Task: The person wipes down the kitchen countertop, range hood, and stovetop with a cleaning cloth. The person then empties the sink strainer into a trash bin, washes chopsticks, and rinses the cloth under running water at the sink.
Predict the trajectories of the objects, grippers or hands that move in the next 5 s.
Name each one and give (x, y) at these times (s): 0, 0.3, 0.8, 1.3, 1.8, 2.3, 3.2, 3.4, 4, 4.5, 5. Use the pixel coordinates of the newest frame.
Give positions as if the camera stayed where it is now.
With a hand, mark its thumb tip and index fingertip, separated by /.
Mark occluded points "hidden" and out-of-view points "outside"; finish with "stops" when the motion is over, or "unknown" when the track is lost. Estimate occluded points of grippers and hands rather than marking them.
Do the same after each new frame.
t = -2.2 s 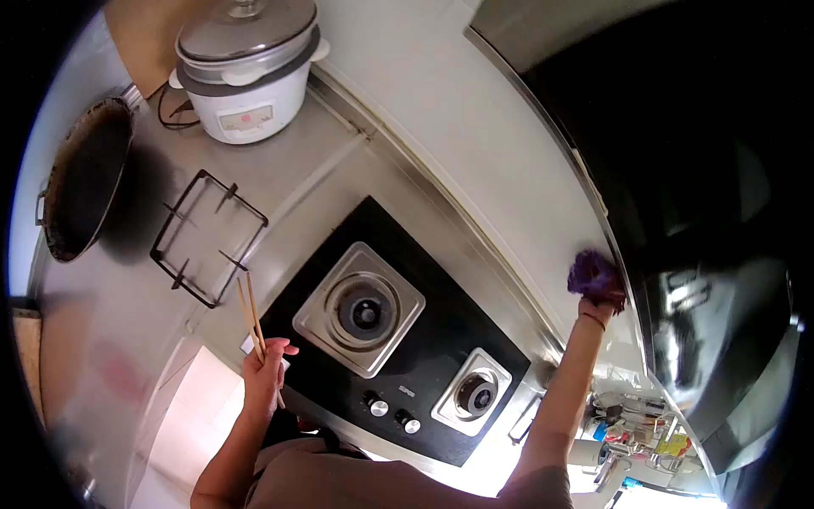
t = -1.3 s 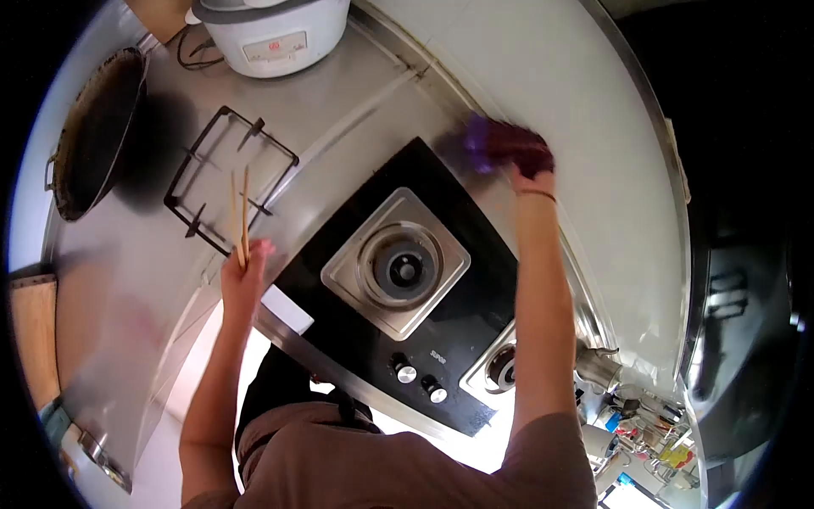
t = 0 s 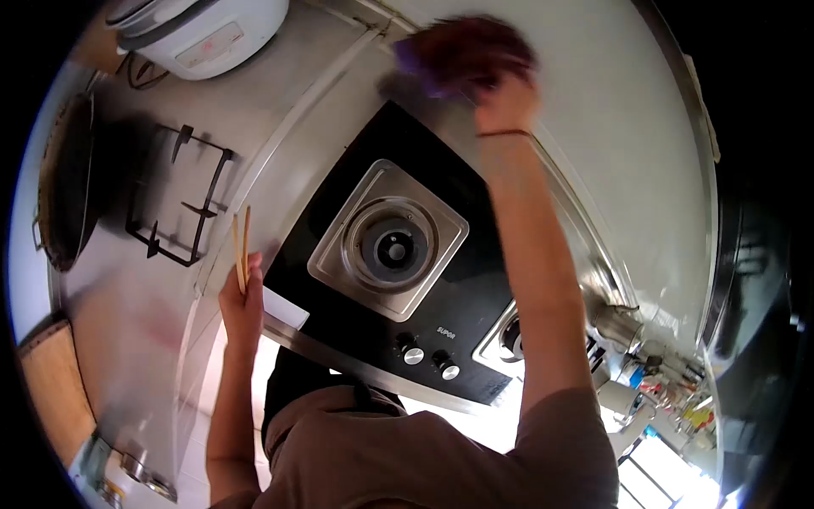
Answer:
purple chenille cleaning cloth: (464, 53) (332, 147) (552, 255) (555, 360) (514, 413) (439, 437) (441, 426) (500, 389) (478, 399) (481, 406) (424, 422)
pair of wooden chopsticks: (242, 261) (229, 284) (311, 339) (449, 443) (388, 480) (283, 497) (300, 500) (297, 499) (316, 504) (333, 505) (332, 507)
left hand: (253, 269)/(255, 258) (248, 295)/(251, 283) (328, 352)/(329, 339) (451, 447)/(450, 438) (395, 480)/(397, 472) (299, 495)/(301, 487) (317, 497)/(319, 491) (313, 497)/(315, 491) (331, 500)/(332, 493) (346, 501)/(347, 493) (346, 501)/(347, 493)
right hand: (483, 84)/(485, 69) (362, 176)/(352, 171) (552, 284)/(551, 270) (545, 377)/(544, 369) (498, 423)/(498, 417) (463, 434)/(465, 426) (462, 421)/(459, 412) (510, 389)/(509, 379) (479, 403)/(478, 396) (494, 400)/(495, 392) (431, 420)/(430, 414)

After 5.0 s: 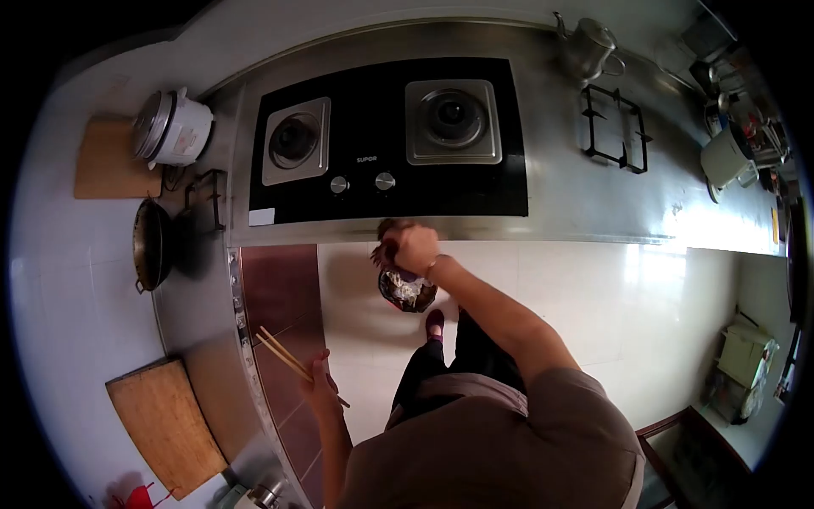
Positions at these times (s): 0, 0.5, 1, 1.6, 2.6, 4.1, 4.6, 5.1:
purple chenille cleaning cloth: (389, 247) (373, 135) (424, 230) (379, 124) (270, 218) (514, 140) (514, 181) (378, 216)
pair of wooden chopsticks: (298, 366) (307, 379) (308, 357) (316, 354) (359, 326) (381, 295) (399, 295) (377, 317)
pink trash bin with black liner: (407, 288) (407, 288) (407, 288) (407, 288) (407, 288) (407, 291) (421, 278) (394, 287)
left hand: (317, 361)/(323, 355) (321, 369)/(330, 366) (325, 355)/(332, 350) (333, 348)/(340, 344) (364, 320)/(369, 322) (394, 297)/(393, 306) (407, 297)/(409, 303) (390, 314)/(389, 316)
right hand: (397, 241)/(389, 233) (383, 151)/(374, 146) (440, 227)/(432, 222) (385, 115)/(378, 105) (286, 214)/(272, 214) (532, 158)/(526, 145) (512, 218)/(503, 209) (366, 250)/(363, 242)

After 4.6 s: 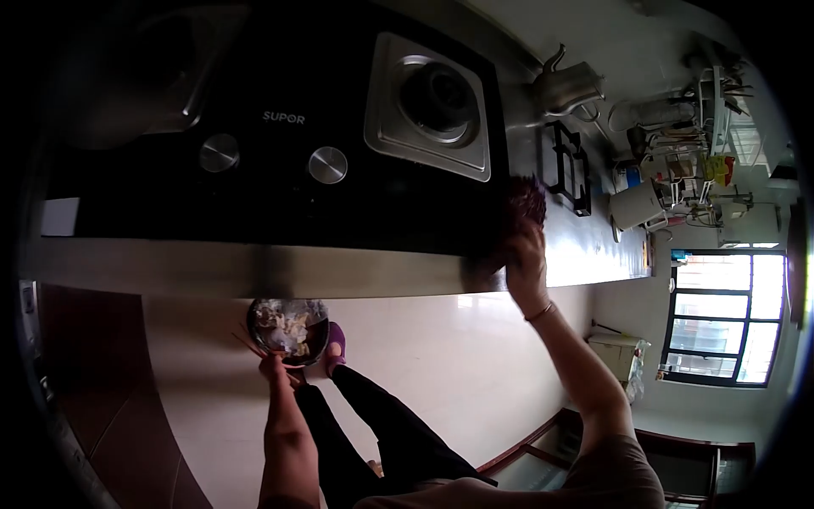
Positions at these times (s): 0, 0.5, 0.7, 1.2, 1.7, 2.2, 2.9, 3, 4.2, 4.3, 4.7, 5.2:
purple chenille cleaning cloth: (521, 210) (325, 247) (200, 327) (290, 293) (578, 303) (645, 365) (636, 391) (634, 387) (644, 324) (642, 322) (617, 306) (597, 297)
pair of wooden chopsticks: (259, 352) (250, 399) (230, 415) (224, 441) (391, 440) (582, 358) (631, 325) (634, 325) (647, 304) (646, 302) (637, 290) (619, 286)
pink trash bin with black liner: (287, 330) (270, 355) (249, 369) (258, 384) (450, 391) (598, 349) (638, 341) (640, 341) (648, 314) (647, 311) (621, 305) (603, 299)
left hand: (272, 356)/(274, 363) (268, 394)/(267, 397) (251, 406)/(252, 406) (245, 430)/(242, 433) (408, 435)/(405, 438) (582, 371)/(580, 371) (630, 335)/(630, 334) (633, 334)/(634, 333) (647, 310)/(646, 310) (647, 307)/(645, 307) (638, 294)/(636, 295) (620, 289)/(619, 291)
right hand: (506, 259)/(500, 247) (285, 321)/(274, 300) (227, 398)/(205, 382) (316, 308)/(298, 288) (565, 312)/(562, 302) (635, 372)/(636, 362) (636, 398)/(634, 394) (634, 394)/(633, 390) (642, 325)/(640, 325) (640, 322)/(639, 322) (617, 309)/(615, 306) (598, 301)/(595, 299)

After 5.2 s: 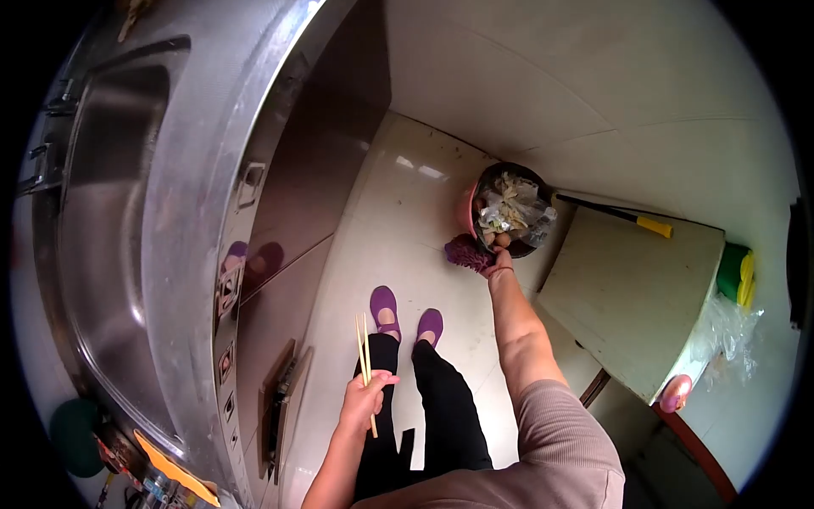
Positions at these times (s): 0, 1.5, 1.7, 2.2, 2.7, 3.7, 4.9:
pair of wooden chopsticks: (366, 372) hidden hidden (60, 391) (52, 356) (57, 287) (51, 327)
steel wool scrubber: hidden (30, 234) (30, 234) (35, 210) (51, 210) (42, 172) (34, 293)
chrome faucet handle: (88, 103) (88, 103) (88, 103) (88, 103) (88, 103) (62, 126) hidden
right hand: (491, 246)/(481, 240) (33, 296)/(37, 280) (77, 269)/(81, 254) (46, 240)/(42, 232) (47, 206)/(50, 198) unknown

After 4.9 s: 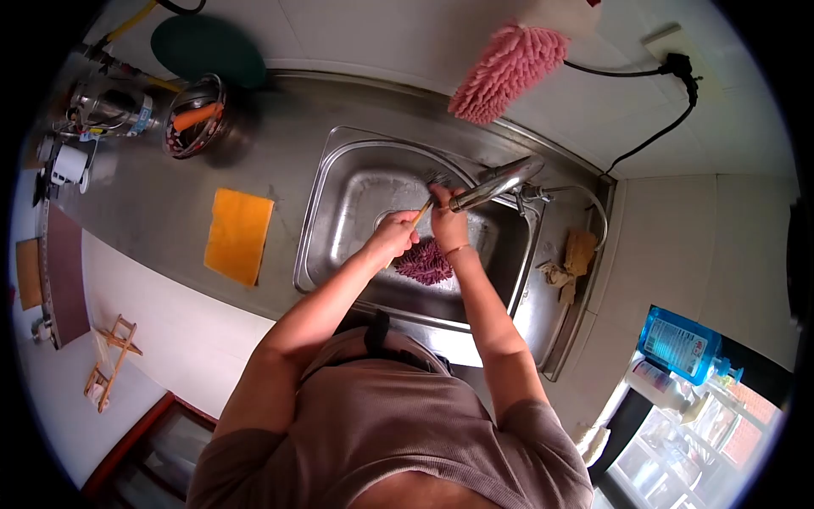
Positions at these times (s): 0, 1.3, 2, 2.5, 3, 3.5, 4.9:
pair of wooden chopsticks: (416, 220) (413, 222) (419, 213) (408, 219) (428, 207) (416, 228) (405, 247)
steel wool scrubber: (440, 188) (433, 202) (411, 213) (440, 190) (415, 225) (415, 217) (407, 230)
left hand: (414, 226)/(423, 221) (412, 245)/(410, 237) (404, 245)/(407, 244) (388, 239)/(397, 221) (398, 234)/(408, 216) (406, 215)/(414, 229) (393, 231)/(404, 243)
right hand: (436, 207)/(431, 189) (430, 219)/(428, 202) (413, 234)/(410, 215) (437, 199)/(437, 185) (422, 215)/(416, 205) (419, 231)/(415, 221) (407, 250)/(402, 239)

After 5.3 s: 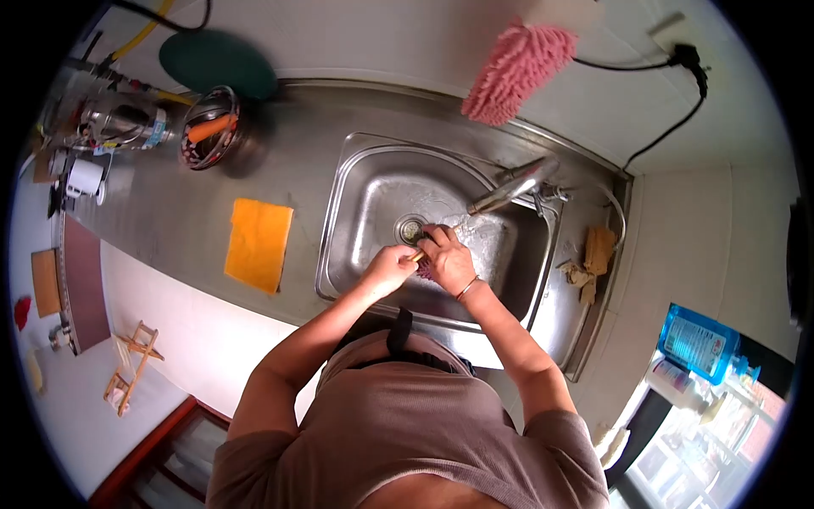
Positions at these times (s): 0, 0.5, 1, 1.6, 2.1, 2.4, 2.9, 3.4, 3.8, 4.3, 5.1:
purple chenille cleaning cloth: (426, 270) (426, 270) (438, 257) (433, 229) (415, 213) (352, 200) (347, 201) (350, 206) (355, 214) (341, 202) (319, 181)
pair of wooden chopsticks: (418, 255) (245, 194) (203, 148) (215, 139) (215, 139) (215, 139) (215, 139) hidden hidden hidden hidden
steel wool scrubber: (429, 234) (483, 135) (488, 151) (488, 151) (488, 151) (488, 151) (488, 151) (488, 151) (488, 151) hidden hidden
metal sink strainer: (411, 229) (411, 229) (411, 229) (411, 229) (411, 229) (411, 229) (412, 228) (413, 230) (426, 246) (510, 402) (453, 399)
left hand: (416, 265)/(415, 258) (253, 221)/(249, 214) (197, 162)/(193, 160) (301, 198)/(301, 196) (390, 203)/(396, 203) (341, 202)/(341, 201) (328, 206)/(319, 207) (330, 206)/(320, 208) (331, 205)/(321, 205) (318, 190)/(304, 180) (303, 179)/(289, 166)
right hand: (435, 254)/(428, 240) (471, 165)/(474, 135) (457, 250)/(462, 238) (441, 230)/(442, 228) (435, 236)/(434, 227) (416, 252)/(415, 241) (412, 246)/(412, 246) (413, 241)/(414, 246) (427, 261)/(425, 261) (502, 411)/(502, 410) (457, 403)/(453, 400)

